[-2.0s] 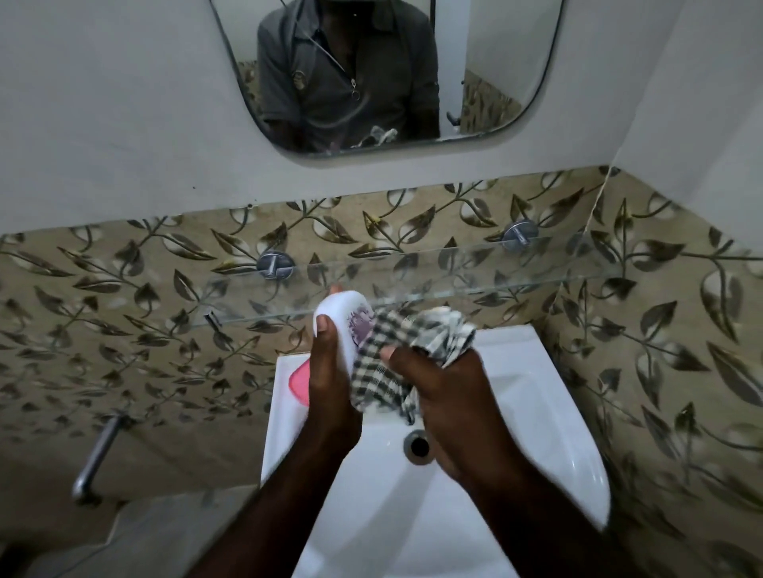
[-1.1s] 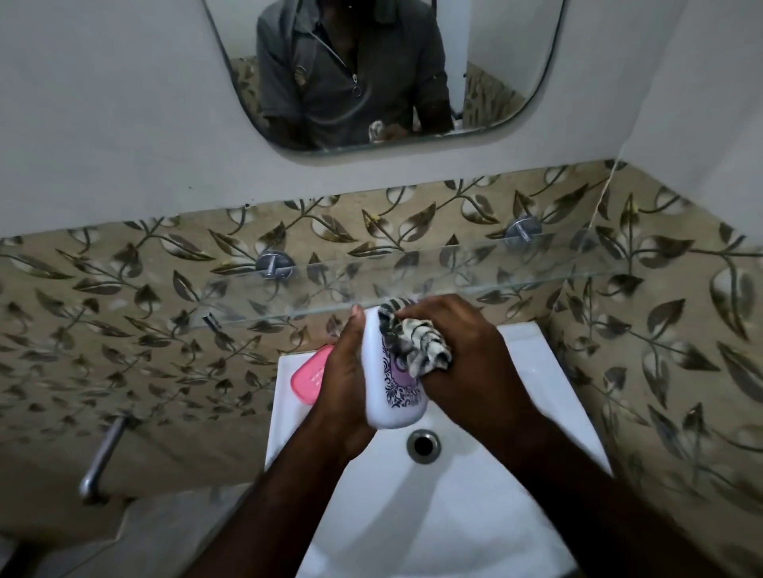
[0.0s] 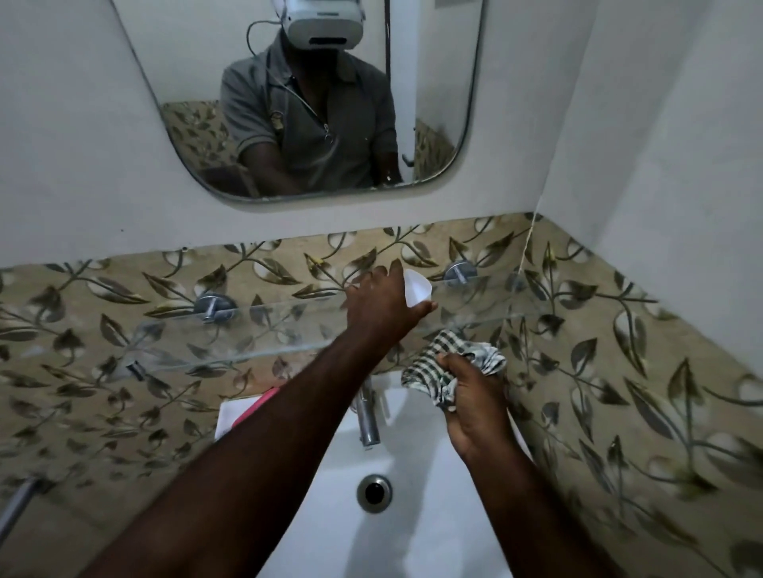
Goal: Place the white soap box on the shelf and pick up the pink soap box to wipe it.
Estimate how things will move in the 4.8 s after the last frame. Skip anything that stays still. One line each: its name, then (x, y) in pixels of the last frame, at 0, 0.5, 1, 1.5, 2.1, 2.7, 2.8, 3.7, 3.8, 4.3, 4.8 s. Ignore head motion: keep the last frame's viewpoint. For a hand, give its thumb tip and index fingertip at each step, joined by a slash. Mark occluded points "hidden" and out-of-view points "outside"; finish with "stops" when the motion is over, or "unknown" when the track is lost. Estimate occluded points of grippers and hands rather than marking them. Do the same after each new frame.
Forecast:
white soap box lid: (411, 287) (393, 300) stops
pink slotted soap box: (255, 406) (255, 406) (255, 406) (265, 408) (292, 447) (321, 459) (325, 459) (329, 464) (331, 468) (325, 460) (256, 429)
checkered cloth: (447, 367) (394, 399) (306, 435) (322, 438) (354, 445) (412, 403) (398, 408) (360, 410) (343, 417) (360, 407) (281, 417)
left hand: (436, 301)/(396, 265) (373, 390)/(374, 391) (275, 452)/(228, 409) (282, 440)/(244, 397) (257, 402)/(296, 425) (291, 428)/(347, 420) (295, 426)/(349, 423) (304, 419)/(356, 423) (310, 419)/(360, 423) (300, 413)/(355, 412) (262, 390)/(314, 390)
right hand: (435, 361)/(436, 347) (366, 411)/(363, 399) (295, 440)/(293, 428) (307, 426)/(316, 422) (327, 431)/(331, 429) (390, 399)/(389, 380) (381, 415)/(380, 388) (347, 420)/(343, 401) (334, 436)/(330, 415) (343, 412)/(343, 396) (260, 427)/(257, 410)

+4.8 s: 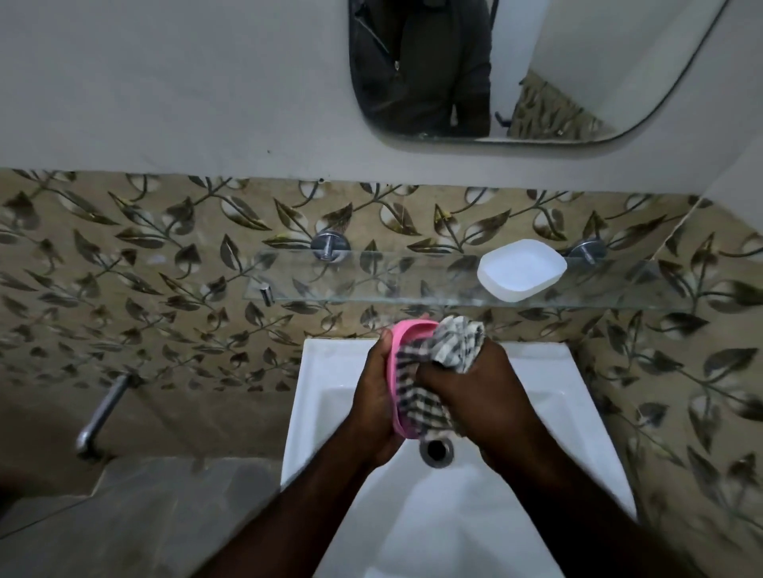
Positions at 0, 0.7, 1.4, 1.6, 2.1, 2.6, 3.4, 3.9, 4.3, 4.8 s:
pink slotted soap box: (405, 377) (416, 350) (434, 368) (432, 346) (435, 383) (439, 388) (429, 355) (428, 330) (428, 335) (425, 341)
checkered cloth: (435, 369) (409, 442) (458, 443) (443, 387) (505, 395) (453, 372) (455, 355) (438, 371) (427, 388) (433, 408)
left hand: (391, 338)/(439, 348) (388, 309)/(445, 333) (411, 324)/(455, 341) (406, 325)/(458, 344) (405, 332)/(463, 352) (426, 340)/(477, 343) (421, 314)/(469, 318) (408, 299)/(447, 304) (404, 296)/(444, 321) (402, 296)/(445, 324)
right hand: (410, 375)/(412, 358) (385, 451)/(384, 412) (460, 446)/(443, 429) (432, 400)/(425, 384) (476, 384)/(478, 367) (434, 367)/(444, 348) (431, 346)/(436, 320) (414, 381)/(431, 369) (420, 399)/(424, 381) (440, 421)/(428, 391)

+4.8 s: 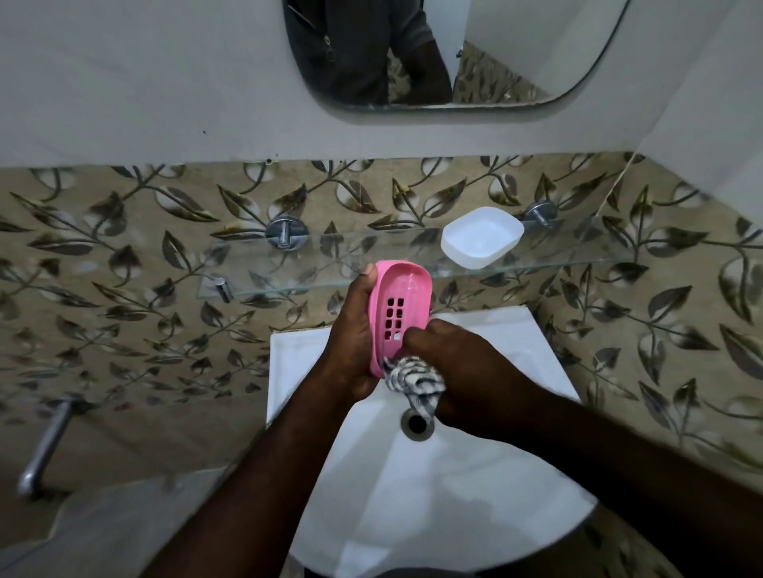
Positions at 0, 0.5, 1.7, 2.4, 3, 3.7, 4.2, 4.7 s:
pink slotted soap box: (398, 317) (399, 321) (383, 335) (377, 335) (387, 335) (391, 345) (370, 326) (371, 330)
checkered cloth: (415, 381) (416, 385) (391, 387) (411, 385) (397, 393) (438, 392) (414, 378) (395, 397)
left hand: (370, 274)/(416, 297) (372, 276)/(412, 299) (373, 325)/(388, 293) (359, 318)/(389, 294) (370, 321)/(402, 297) (375, 322)/(408, 307) (365, 319)/(401, 303) (360, 316)/(413, 315)
right hand: (422, 394)/(408, 366) (409, 398)/(387, 373) (370, 386)/(369, 379) (410, 394)/(389, 367) (385, 386)/(383, 381) (432, 399)/(414, 365) (384, 395)/(384, 387) (380, 396)/(376, 395)

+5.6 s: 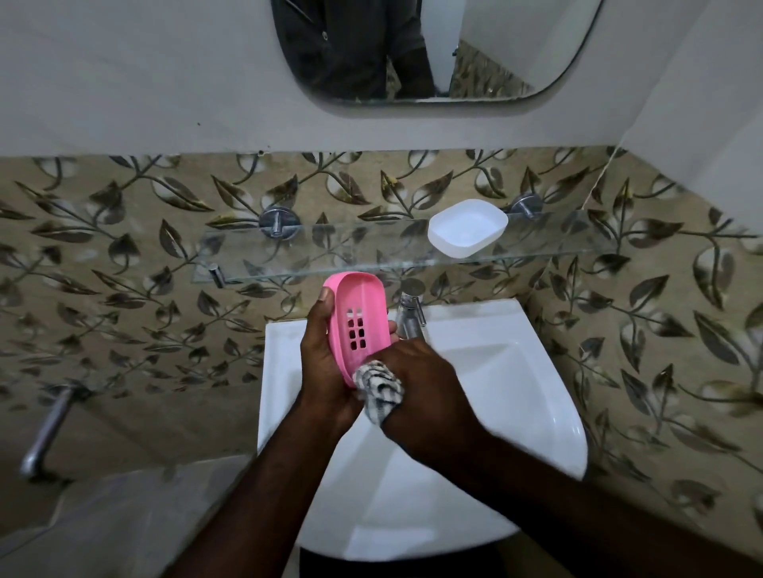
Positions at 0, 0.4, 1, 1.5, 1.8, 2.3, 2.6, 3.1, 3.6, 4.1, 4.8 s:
pink slotted soap box: (356, 328) (356, 328) (340, 335) (353, 352) (338, 350) (341, 348) (355, 352) (357, 344) (356, 334) (363, 345) (363, 347)
checkered cloth: (378, 389) (378, 395) (403, 366) (385, 320) (341, 359) (348, 366) (366, 320) (380, 323) (371, 374) (377, 416) (394, 398)
left hand: (339, 294)/(389, 310) (337, 294)/(379, 310) (305, 302)/(364, 307) (325, 311)/(371, 310) (322, 311)/(363, 335) (322, 305)/(370, 314) (337, 309)/(382, 310) (328, 301)/(374, 306) (335, 292)/(383, 315) (340, 305)/(387, 332) (343, 303)/(390, 324)
right hand: (372, 391)/(368, 386) (375, 396)/(372, 386) (386, 371)/(372, 353) (378, 334)/(374, 324) (343, 368)/(326, 340) (346, 374)/(323, 356) (361, 338)/(350, 310) (375, 335)/(361, 315) (365, 375)/(356, 359) (371, 411)/(355, 403) (394, 402)/(375, 387)

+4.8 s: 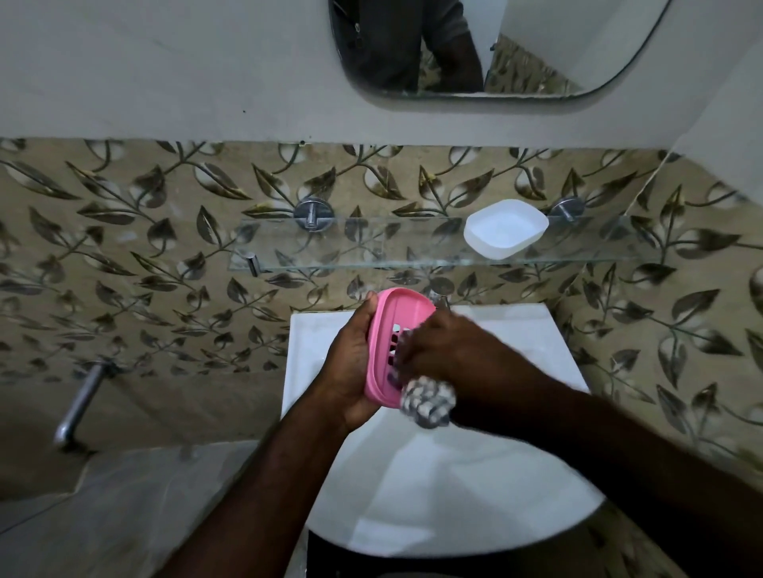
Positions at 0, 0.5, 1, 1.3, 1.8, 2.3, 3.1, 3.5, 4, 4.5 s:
pink slotted soap box: (395, 344) (402, 345) (401, 361) (400, 355) (410, 375) (394, 355) (390, 340) (395, 341) (397, 347) (395, 338)
checkered cloth: (426, 398) (436, 390) (424, 381) (422, 372) (421, 368) (451, 360) (483, 329) (409, 363) (436, 330) (415, 322)
left hand: (377, 299)/(423, 323) (381, 299)/(424, 323) (386, 314)/(422, 335) (380, 312)/(417, 331) (392, 323)/(439, 339) (366, 308)/(403, 314) (362, 297)/(402, 304) (375, 295)/(410, 308) (375, 300)/(423, 312) (378, 289)/(418, 304)
right hand: (425, 402)/(407, 386) (431, 397)/(418, 376) (429, 388)/(422, 377) (400, 384)/(404, 379) (422, 371)/(413, 330) (433, 360)/(435, 353) (462, 325)/(463, 316) (418, 382)/(413, 352) (419, 332)/(419, 321) (409, 331)/(408, 306)

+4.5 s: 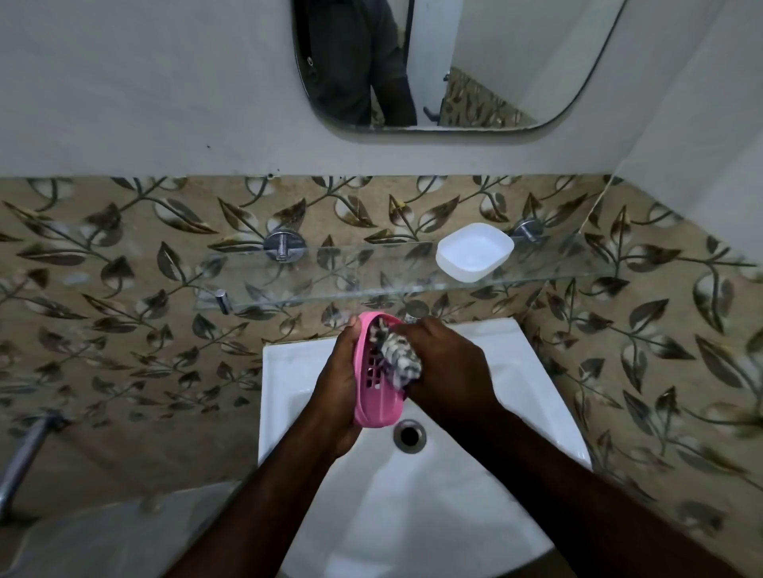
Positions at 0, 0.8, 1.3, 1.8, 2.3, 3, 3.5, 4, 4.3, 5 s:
pink slotted soap box: (378, 371) (389, 391) (379, 369) (374, 397) (380, 412) (379, 422) (354, 435) (389, 418) (390, 414) (371, 415)
checkered cloth: (397, 353) (450, 338) (441, 350) (456, 342) (431, 371) (434, 389) (408, 433) (443, 350) (452, 329) (412, 375)
left hand: (358, 321)/(398, 333) (389, 353)/(417, 372) (399, 390)/(409, 353) (391, 417)/(383, 336) (412, 433)/(418, 367) (412, 443)/(416, 358) (392, 448)/(388, 354) (416, 464)/(414, 345) (410, 459)/(389, 322) (399, 439)/(402, 327)
right hand: (391, 362)/(388, 336) (429, 358)/(431, 336) (412, 351)/(418, 348) (434, 344)/(439, 331) (422, 382)/(392, 332) (427, 400)/(397, 337) (387, 425)/(350, 377) (429, 357)/(401, 336) (457, 339)/(436, 321) (412, 396)/(379, 347)

